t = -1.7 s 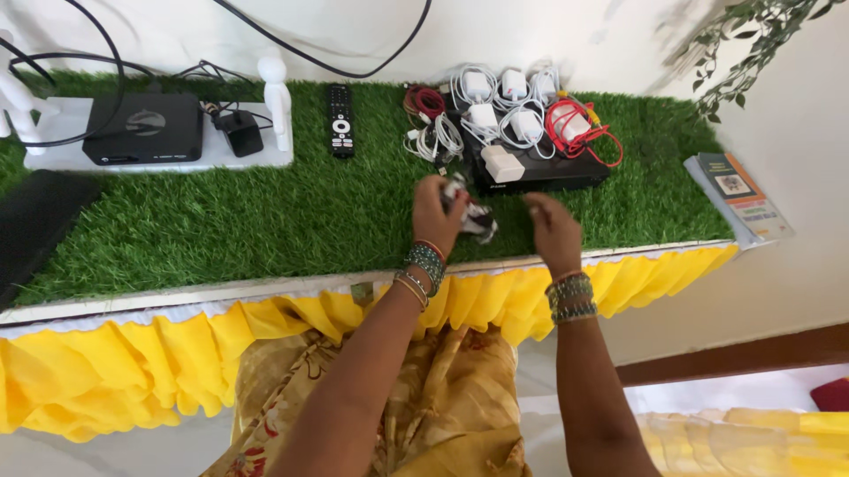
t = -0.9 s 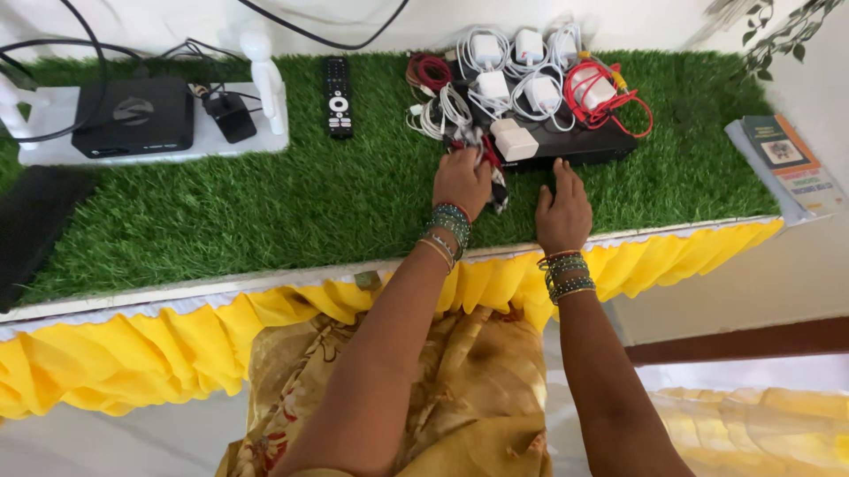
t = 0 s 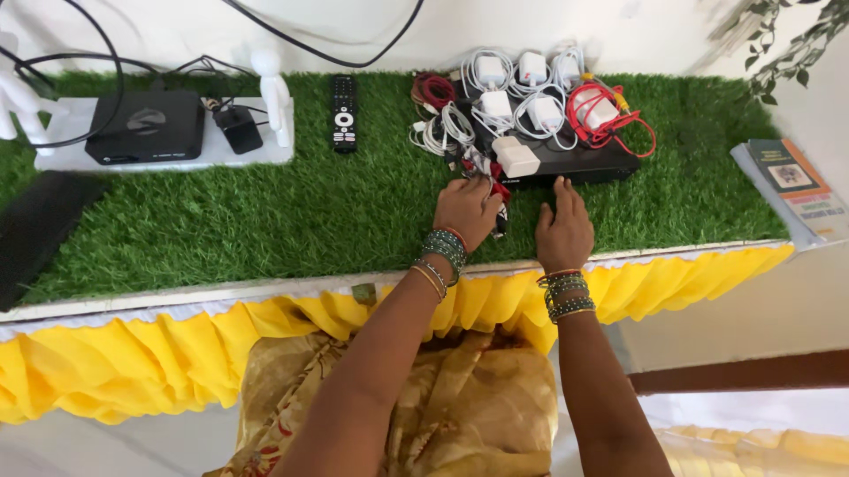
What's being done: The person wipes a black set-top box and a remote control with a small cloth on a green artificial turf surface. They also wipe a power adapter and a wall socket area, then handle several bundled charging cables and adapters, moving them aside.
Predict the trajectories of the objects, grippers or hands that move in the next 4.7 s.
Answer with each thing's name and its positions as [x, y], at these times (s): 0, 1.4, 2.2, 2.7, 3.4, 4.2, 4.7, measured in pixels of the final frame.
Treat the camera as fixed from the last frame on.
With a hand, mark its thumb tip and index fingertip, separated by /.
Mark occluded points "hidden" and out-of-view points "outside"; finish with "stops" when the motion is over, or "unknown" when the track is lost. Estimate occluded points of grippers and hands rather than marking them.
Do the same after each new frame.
AV cable with yellow plugs: [617, 97] [617, 97] [617, 97] [620, 106] [622, 69] [598, 87] [598, 89]
right hand: [547, 203]/[561, 176] [601, 140]/[616, 117] [599, 142]/[613, 126] [658, 145]/[650, 139] [676, 75]/[678, 73] [653, 101]/[654, 101] [619, 168]/[625, 145]

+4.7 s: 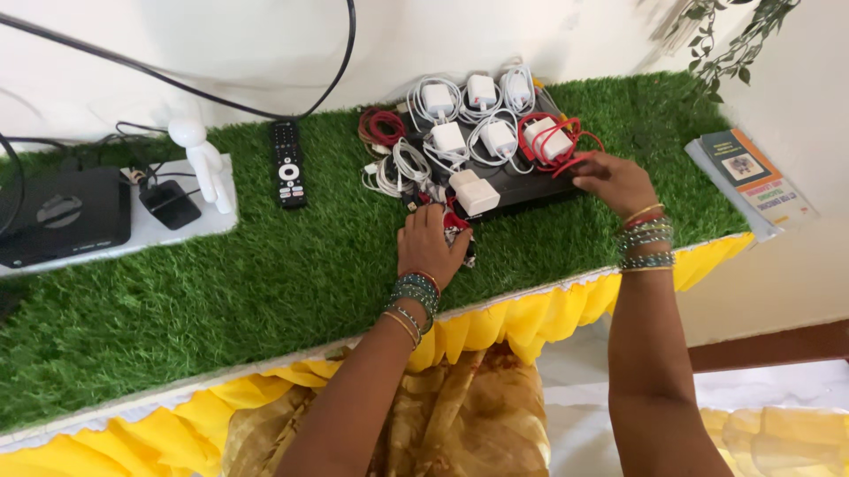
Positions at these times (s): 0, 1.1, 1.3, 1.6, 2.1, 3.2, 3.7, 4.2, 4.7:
white charger with red cable: [548, 140] [544, 137] [546, 138] [543, 148] [542, 150] [558, 160] [566, 163] [573, 160] [577, 169]
left hand: [467, 233]/[443, 212] [465, 233]/[441, 213] [463, 234]/[438, 214] [463, 233]/[438, 213] [462, 232]/[437, 212] [464, 226]/[430, 205] [483, 234]/[469, 215] [548, 183]/[547, 183] [552, 181]/[546, 180]
right hand: [577, 183]/[580, 157] [534, 168]/[554, 134] [542, 157]/[565, 139] [539, 177]/[558, 150] [554, 177]/[559, 158] [574, 183]/[580, 176] [560, 203]/[572, 195] [576, 199]/[579, 198] [590, 200]/[591, 196]

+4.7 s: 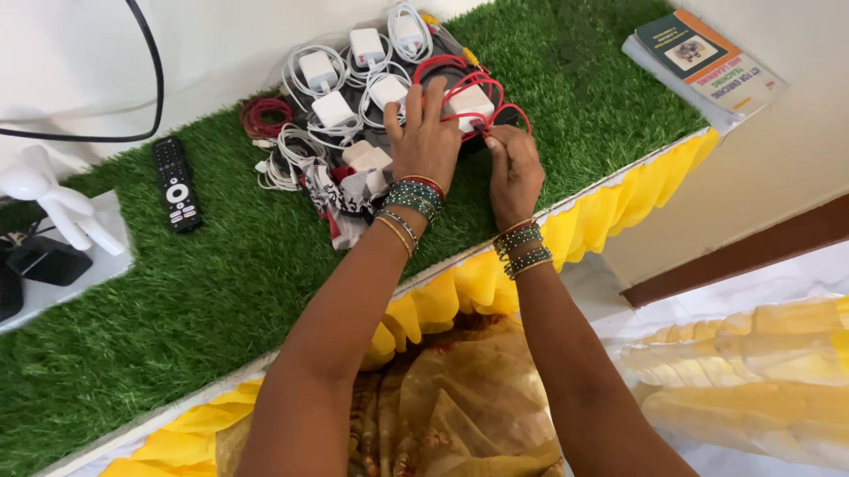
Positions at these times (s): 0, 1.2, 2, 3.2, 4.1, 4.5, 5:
red, white and black patterned cloth: [345, 199] [345, 199] [345, 199] [345, 199] [307, 227] [183, 354] outside
white charger with red cable: [471, 109] [481, 112] [474, 119] [449, 97] [428, 117] stops
left hand: [453, 128]/[448, 128] [474, 131]/[468, 110] [459, 137]/[473, 119] [462, 137]/[458, 121] [352, 259]/[322, 222] [212, 388]/[202, 382] outside/[70, 472]
right hand: [492, 139]/[492, 134] [499, 138]/[499, 132] [506, 135]/[511, 133] [493, 107]/[489, 96] [340, 247]/[328, 236] [284, 345]/[263, 326] [378, 228]/[387, 205]

